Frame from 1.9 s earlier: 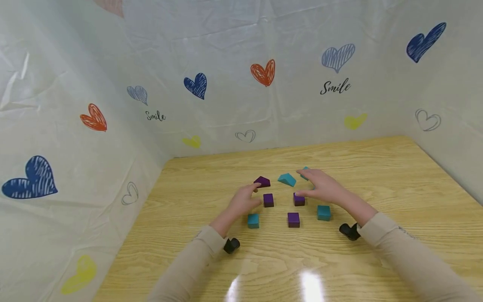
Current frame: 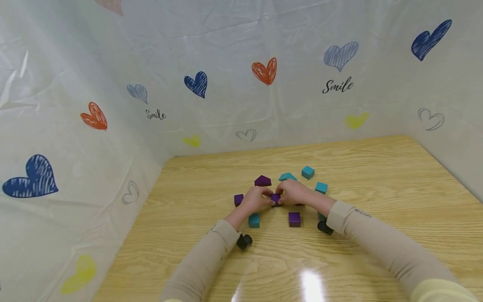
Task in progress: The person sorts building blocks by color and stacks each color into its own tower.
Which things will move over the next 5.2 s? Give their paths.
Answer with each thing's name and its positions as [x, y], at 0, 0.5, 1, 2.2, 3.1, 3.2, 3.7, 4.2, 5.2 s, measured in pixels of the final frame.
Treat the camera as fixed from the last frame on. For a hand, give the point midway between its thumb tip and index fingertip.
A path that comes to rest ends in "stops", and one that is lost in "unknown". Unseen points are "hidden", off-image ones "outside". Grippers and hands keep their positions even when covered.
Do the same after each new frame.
purple cube block: [300, 204] [300, 204] [300, 204] [300, 199] [288, 199] stops
right hand: [276, 200] [278, 200] [278, 200] [300, 199] [288, 200] [287, 200] [287, 200] [287, 200] [289, 191]

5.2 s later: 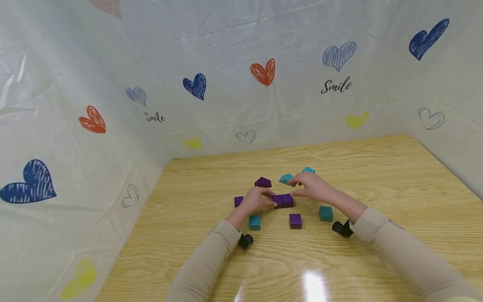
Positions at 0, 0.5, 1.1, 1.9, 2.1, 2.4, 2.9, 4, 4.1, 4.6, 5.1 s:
purple cube block: [295, 221] [295, 221] [295, 221] [294, 205] [291, 200] [289, 194] stops
right hand: [289, 192] [296, 220] [297, 224] [294, 205] [293, 200] [290, 195] stops

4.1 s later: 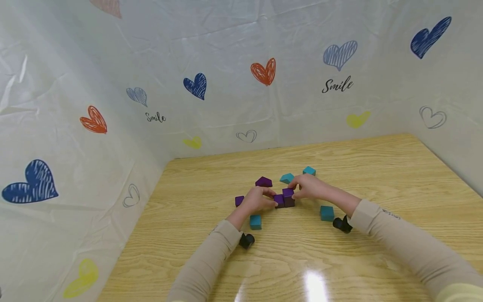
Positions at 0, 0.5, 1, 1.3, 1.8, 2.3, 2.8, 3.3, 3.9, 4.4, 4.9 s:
purple cube block: [239, 200] [239, 200] [239, 200] [239, 200] [239, 200] [240, 202] [245, 198] [264, 194] [276, 194] stops
left hand: [276, 201] [276, 201] [275, 198] [260, 184] [236, 197] [236, 203] [241, 200] [261, 195] [273, 195] stops

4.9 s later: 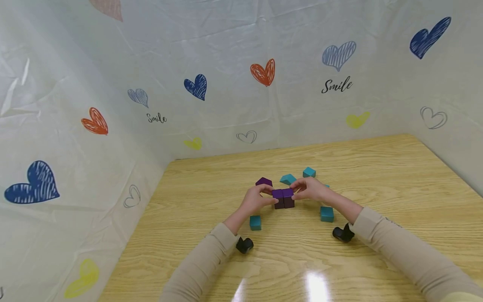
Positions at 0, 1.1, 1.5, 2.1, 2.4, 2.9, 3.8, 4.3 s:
purple triangular block: [264, 182] [264, 182] [264, 182] [264, 182] [264, 182] [264, 183] [266, 176] [276, 182]
left hand: [275, 197] [275, 197] [273, 195] [260, 187] [257, 180] [261, 181] [263, 176] [274, 184]

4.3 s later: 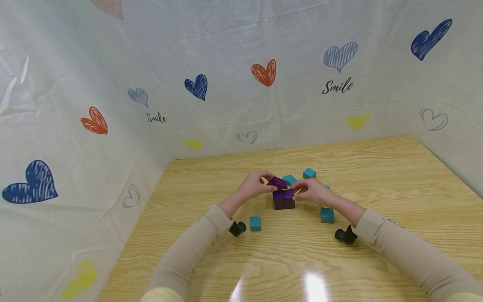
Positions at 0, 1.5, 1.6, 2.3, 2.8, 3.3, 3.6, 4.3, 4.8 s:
purple triangular block: [277, 183] [283, 191] stops
left hand: [275, 185] [277, 195] [276, 195] [276, 195] [276, 195] [260, 194] [258, 207] [321, 213] [324, 217]
right hand: [291, 194] [290, 194] [289, 194] [291, 194] [292, 195] [310, 187] [323, 198] [331, 216] [328, 217]

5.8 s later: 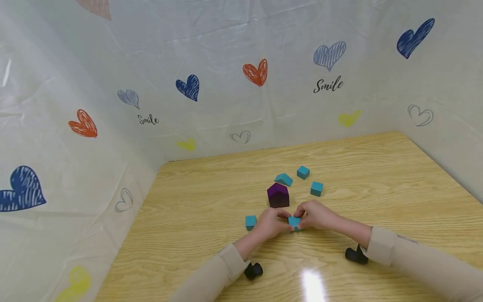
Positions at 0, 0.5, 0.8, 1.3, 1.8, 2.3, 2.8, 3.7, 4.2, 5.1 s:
teal cube block: [316, 189] [316, 189] [316, 189] [316, 189] [318, 190] [313, 201] [304, 214] [300, 218] stops
right hand: [296, 225] [288, 224] [288, 223] [310, 186] [317, 190] [312, 200] [304, 215] [298, 220] [298, 220] [305, 169]

